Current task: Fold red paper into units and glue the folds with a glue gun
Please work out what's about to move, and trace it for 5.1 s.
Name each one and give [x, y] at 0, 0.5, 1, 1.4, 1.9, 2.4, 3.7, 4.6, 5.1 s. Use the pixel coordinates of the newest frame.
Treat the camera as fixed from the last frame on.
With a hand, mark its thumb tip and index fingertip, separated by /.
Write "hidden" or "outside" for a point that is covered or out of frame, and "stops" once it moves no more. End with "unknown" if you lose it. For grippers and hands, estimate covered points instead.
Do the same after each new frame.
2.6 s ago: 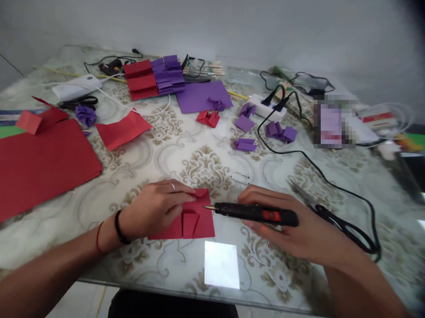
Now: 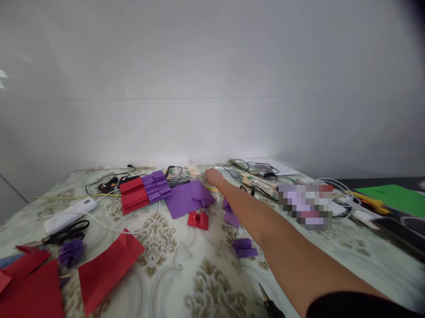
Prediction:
black hot glue gun: [272, 307] [272, 307] [272, 307] [272, 307] outside [268, 317] outside outside outside

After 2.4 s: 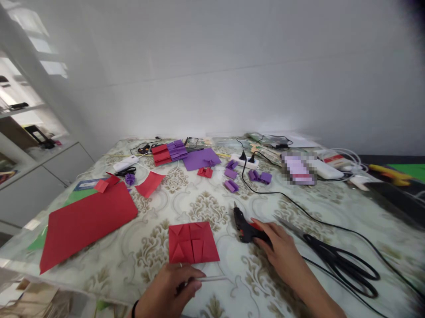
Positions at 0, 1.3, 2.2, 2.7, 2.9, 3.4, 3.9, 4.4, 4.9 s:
black hot glue gun: [246, 229] [241, 221] [244, 223] [243, 238] [240, 235] [243, 215] [237, 211] [268, 221] [267, 258]
translucent glue stick: [206, 279] [216, 252] [218, 253] [216, 264] [213, 258] [218, 237] [216, 264] [301, 227] [261, 225]
left hand: [198, 282]/[206, 282] [211, 255]/[216, 268] [220, 260]/[216, 278] [213, 267]/[214, 281] [212, 260]/[212, 277] [223, 238]/[218, 253] [236, 230]/[230, 243] [200, 244]/[200, 216] [195, 244]/[200, 235]
right hand: [256, 234]/[249, 220] [237, 237]/[243, 222] [240, 238]/[247, 225] [236, 248]/[242, 236] [235, 246]/[240, 233] [239, 225]/[245, 215] [238, 218]/[238, 210] [239, 221]/[245, 228] [223, 240]/[231, 245]

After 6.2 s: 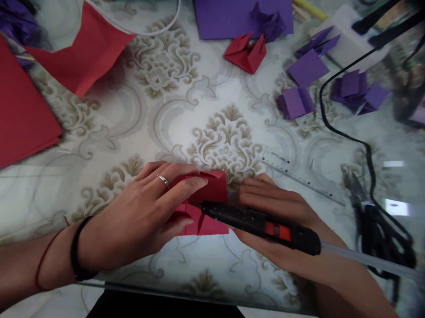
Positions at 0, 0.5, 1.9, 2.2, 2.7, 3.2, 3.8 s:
black hot glue gun: [262, 227] [267, 229] [292, 220] [292, 215] [296, 208] [299, 203] [296, 207]
translucent glue stick: [369, 261] [372, 265] [420, 263] [420, 258] outside outside outside
right hand: [231, 220]/[241, 228] [236, 221]/[250, 232] [260, 213]/[283, 231] [258, 209]/[280, 222] [260, 201]/[277, 216] [265, 197]/[278, 212] [267, 200]/[277, 214]

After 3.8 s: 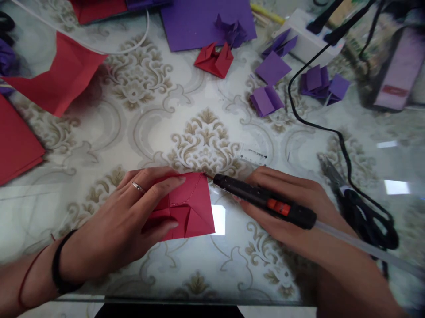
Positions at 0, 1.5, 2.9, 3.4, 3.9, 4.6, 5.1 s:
black hot glue gun: [266, 201] [289, 148] [298, 158] stops
translucent glue stick: [369, 249] [274, 272] stops
left hand: [175, 214]/[182, 182] [170, 214]/[181, 206] [173, 216]/[185, 205] [173, 216]/[183, 202] [173, 218]/[182, 206] stops
right hand: [244, 197]/[254, 209] [287, 189]/[267, 171] [232, 195]/[233, 207] [185, 210]/[182, 209] [192, 204]/[190, 215] [201, 199]/[199, 208] [187, 203]/[188, 209]

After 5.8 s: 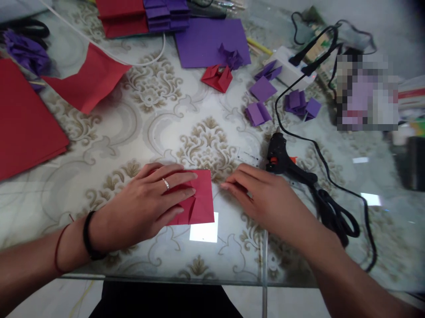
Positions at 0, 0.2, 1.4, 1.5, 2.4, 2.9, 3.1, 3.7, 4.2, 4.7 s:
folded red paper square: [191, 199] [191, 199] [191, 199] [191, 199] [181, 205] [185, 225] [189, 235] [184, 243] [186, 222] [181, 205]
left hand: [181, 205]/[196, 195] [180, 205]/[198, 194] [180, 204]/[197, 197] [180, 204]/[197, 197] [176, 199]/[197, 172] [193, 209]/[188, 193] [199, 207]/[164, 215] [197, 220]/[168, 219] [195, 209]/[180, 210] [196, 194]/[185, 190]
right hand: [225, 182]/[227, 189] [236, 188]/[210, 181] [237, 185]/[210, 170] [238, 185]/[210, 169] [207, 182]/[205, 162] [211, 200]/[212, 202] [218, 193]/[214, 203] [201, 204]/[202, 212] [213, 194]/[205, 198] [213, 194]/[208, 195]

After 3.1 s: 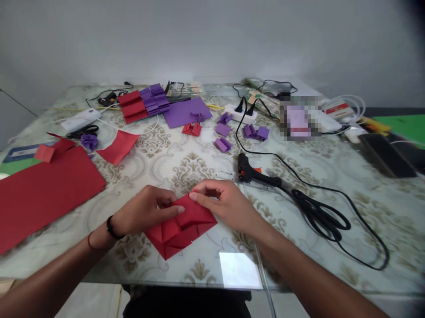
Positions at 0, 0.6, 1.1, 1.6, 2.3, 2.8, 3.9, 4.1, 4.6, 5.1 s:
folded red paper square: [179, 225] [179, 236] [180, 222] [176, 211] [182, 224] [181, 217] [180, 201] [181, 208] [184, 213] [187, 214]
left hand: [184, 208]/[164, 216] [188, 221]/[169, 223] [186, 214]/[179, 219] [183, 201]/[181, 204] [184, 216]/[183, 209] [184, 210]/[182, 200] [182, 194]/[181, 203] [183, 195]/[184, 200] [178, 192]/[182, 193] [181, 195]/[183, 204]
right hand: [190, 194]/[192, 202] [185, 205]/[188, 212] [189, 196]/[189, 202] [194, 199]/[191, 200] [191, 212]/[189, 215] [216, 171]/[212, 184] [193, 195]/[188, 175] [194, 196]/[192, 194] [193, 200]/[197, 207] [192, 199]/[195, 208]

